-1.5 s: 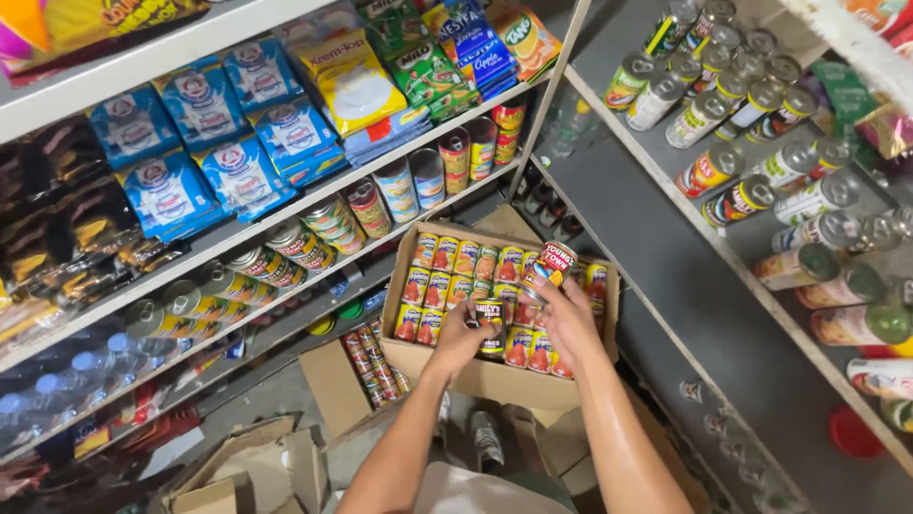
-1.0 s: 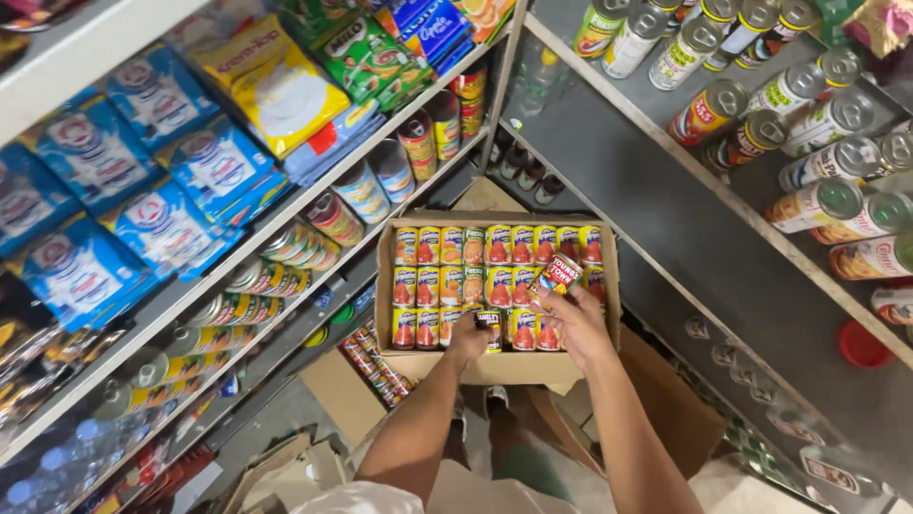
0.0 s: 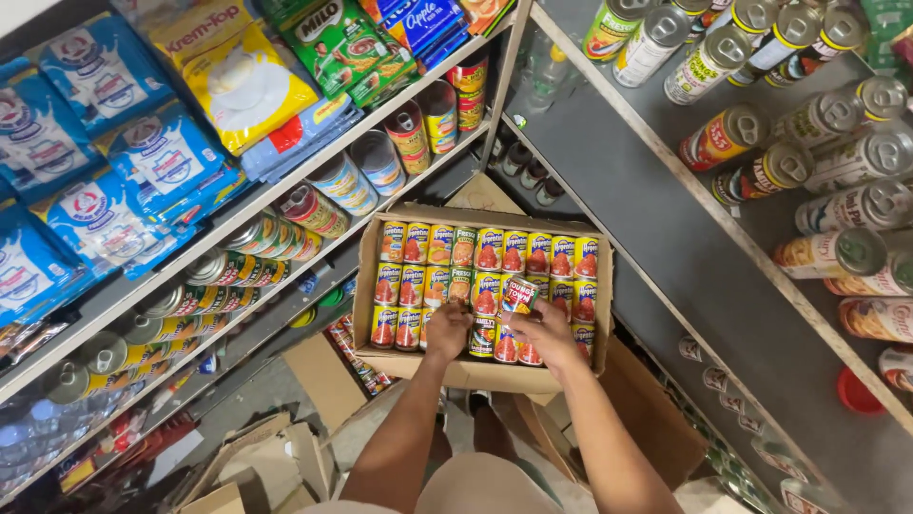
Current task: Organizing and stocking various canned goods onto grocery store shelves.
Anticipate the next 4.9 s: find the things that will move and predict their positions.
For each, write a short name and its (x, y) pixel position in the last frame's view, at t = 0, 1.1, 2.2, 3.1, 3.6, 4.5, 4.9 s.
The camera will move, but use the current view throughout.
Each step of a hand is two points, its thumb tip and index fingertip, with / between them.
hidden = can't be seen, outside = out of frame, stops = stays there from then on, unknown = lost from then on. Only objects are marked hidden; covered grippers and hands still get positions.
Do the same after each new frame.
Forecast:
red Young's Town sardine can: (516, 298) (461, 241) stops
left hand: (470, 317)/(459, 309) (464, 246)/(457, 246) (539, 373)/(539, 324) (606, 467)/(639, 426) (652, 430)/(649, 399) (769, 238)/(756, 196) (790, 207)/(761, 168)
right hand: (507, 316)/(510, 308) (486, 288)/(491, 276) (526, 301)/(485, 305) outside/(641, 464) outside/(741, 465) (763, 252)/(795, 213) (764, 199)/(797, 171)

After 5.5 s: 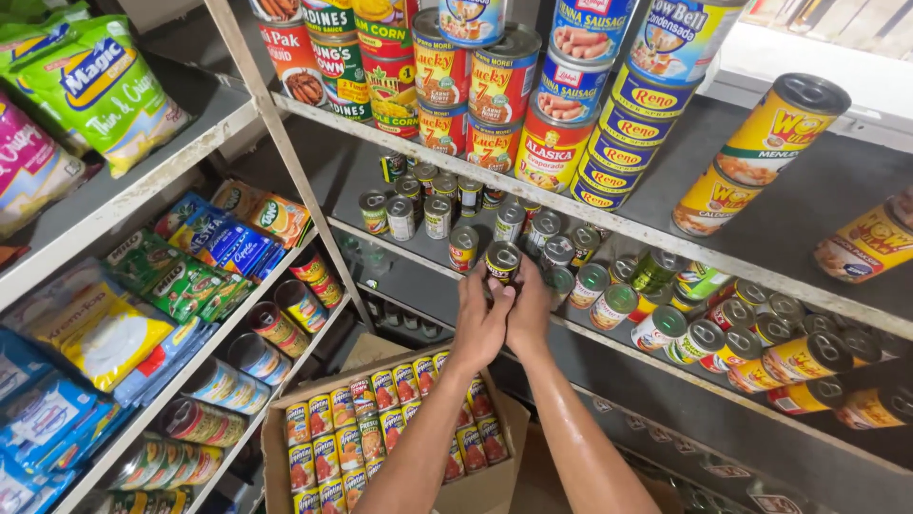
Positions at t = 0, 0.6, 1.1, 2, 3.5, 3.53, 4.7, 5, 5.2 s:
black Family's sardine can: (501, 267) (461, 358) (389, 445) (375, 424) (369, 437) stops
left hand: (506, 289)/(481, 263) (452, 374)/(444, 352) (398, 468)/(375, 444) (378, 429)/(372, 423) (355, 482)/(360, 484) (356, 479)/(361, 480) (586, 408)/(587, 406) (689, 440)/(686, 437) (738, 452)/(733, 453)
right hand: (494, 283)/(512, 255) (461, 369)/(459, 354) (396, 455)/(398, 436) (374, 444)/(375, 435) (364, 498)/(361, 490) (365, 495)/(364, 486) (600, 411)/(601, 404) (722, 428)/(705, 446) (766, 439)/(754, 475)

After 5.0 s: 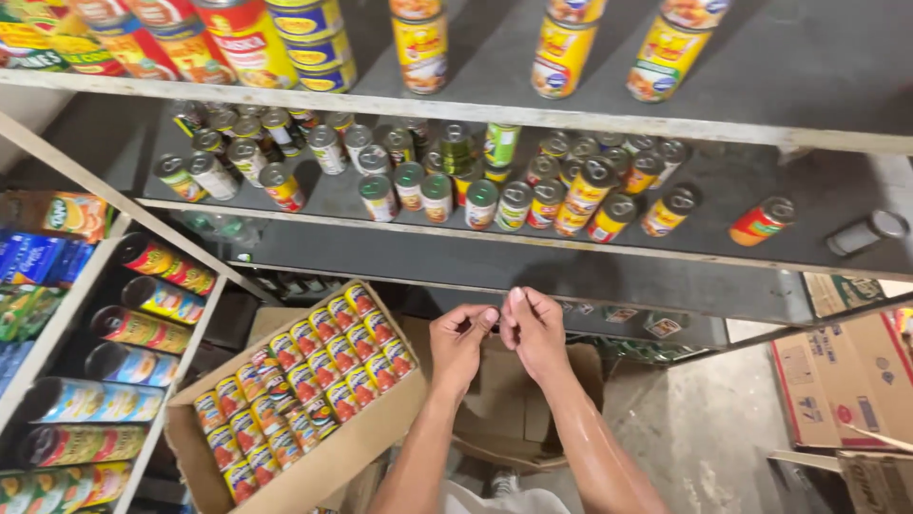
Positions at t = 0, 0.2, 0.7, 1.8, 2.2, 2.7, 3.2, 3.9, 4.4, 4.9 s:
black Family's sardine can: hidden hidden outside outside outside outside outside (430, 430) (273, 488) (267, 444)
left hand: (494, 313)/(495, 312) (526, 310)/(528, 312) (562, 297)/(564, 301) (826, 258)/(796, 274) outside outside outside (388, 497)/(401, 438) outside/(222, 491) (248, 452)/(254, 449)
right hand: (518, 294)/(508, 314) (550, 292)/(548, 325) (606, 306)/(603, 279) outside outside outside outside (446, 502)/(443, 431) outside/(248, 493) (273, 456)/(272, 438)

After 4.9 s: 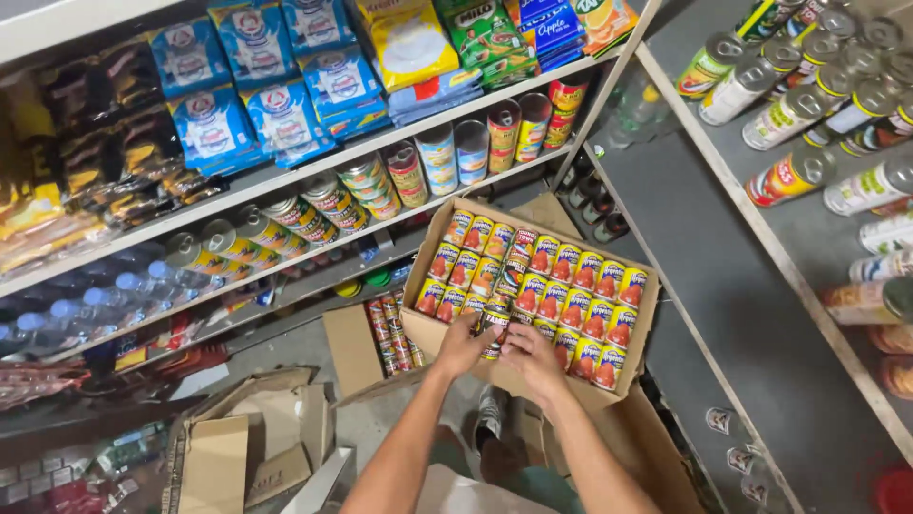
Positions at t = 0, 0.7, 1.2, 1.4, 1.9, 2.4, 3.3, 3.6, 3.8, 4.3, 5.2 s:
black Family's sardine can: (494, 320) (496, 318) (500, 309) stops
left hand: (500, 327)/(497, 324) (503, 315)/(491, 306) (508, 306)/(500, 296) (509, 303)/(501, 292) (508, 301)/(498, 289) (512, 306)/(501, 296) (494, 318)/(472, 315) (493, 317)/(472, 309) (497, 325)/(484, 292) (502, 347)/(500, 296) (492, 339)/(482, 287)
right hand: (506, 345)/(509, 326) (529, 343)/(528, 324) (531, 341)/(536, 326) (528, 341)/(535, 326) (530, 344)/(537, 330) (531, 341)/(537, 334) (527, 341)/(529, 336) (528, 340)/(530, 335) (530, 339)/(531, 334) (544, 277)/(546, 264) (541, 251)/(548, 210)

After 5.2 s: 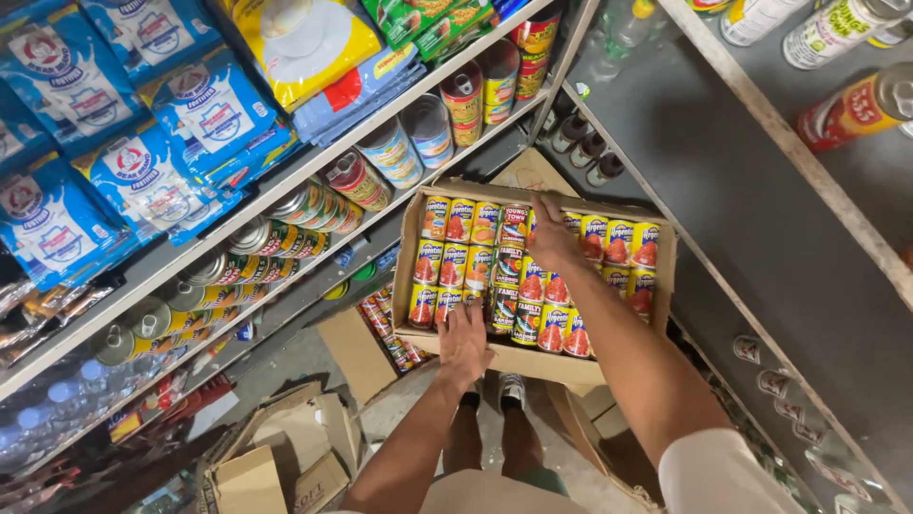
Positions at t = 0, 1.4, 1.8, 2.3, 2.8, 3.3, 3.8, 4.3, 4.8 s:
black Family's sardine can: (508, 266) (508, 266) (508, 266) (508, 266) (508, 266) (508, 266) (505, 261) (492, 264) (487, 221)
left hand: (495, 355)/(476, 298) (484, 335)/(485, 329) (646, 425)/(639, 368) (683, 389)/(706, 345) (643, 355)/(633, 339) (511, 309)/(496, 302) (522, 269)/(490, 251) (506, 280)/(487, 258) (497, 235)/(490, 206)
right hand: (536, 244)/(537, 194) (549, 351)/(554, 348) (611, 335)/(584, 328) (721, 384)/(645, 332) (649, 391)/(620, 369) (560, 304)/(555, 288) (500, 223)/(526, 228) (486, 234)/(523, 237) (508, 242)/(533, 231)

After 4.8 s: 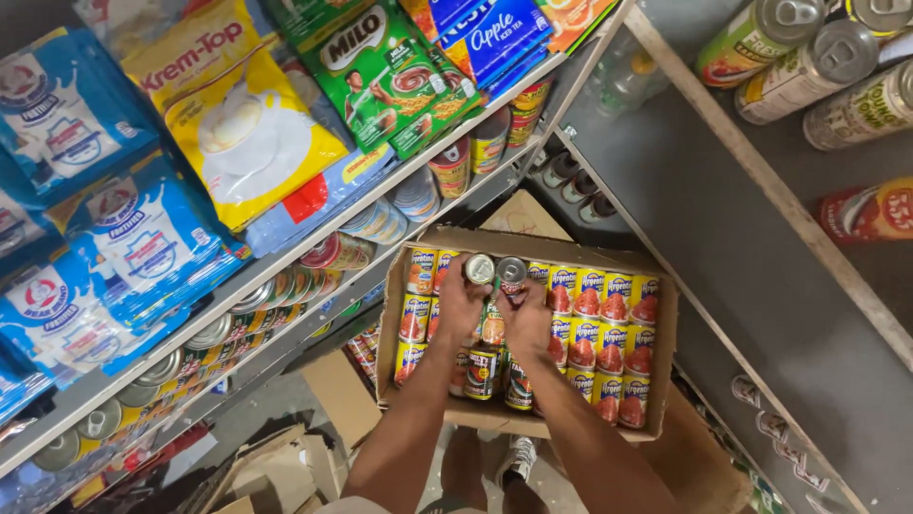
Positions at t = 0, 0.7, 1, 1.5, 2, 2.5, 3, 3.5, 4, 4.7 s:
black Family's sardine can: (481, 373) (481, 373) (481, 373) (468, 361) (442, 283) (451, 271) stops
left hand: (488, 289)/(481, 259) (490, 283)/(481, 256) (483, 296)/(463, 262) (478, 378)/(451, 347) (445, 294)/(428, 264) (470, 290)/(433, 251) (473, 287)/(430, 260) (496, 339)/(497, 339) (524, 314)/(520, 312) outside
right hand: (499, 295)/(526, 283) (509, 289)/(529, 268) (513, 311)/(530, 294) (458, 362)/(486, 328) (487, 297)/(512, 266) (502, 290)/(520, 260) (507, 295)/(528, 264) (519, 339)/(521, 334) (577, 426)/(578, 423) outside

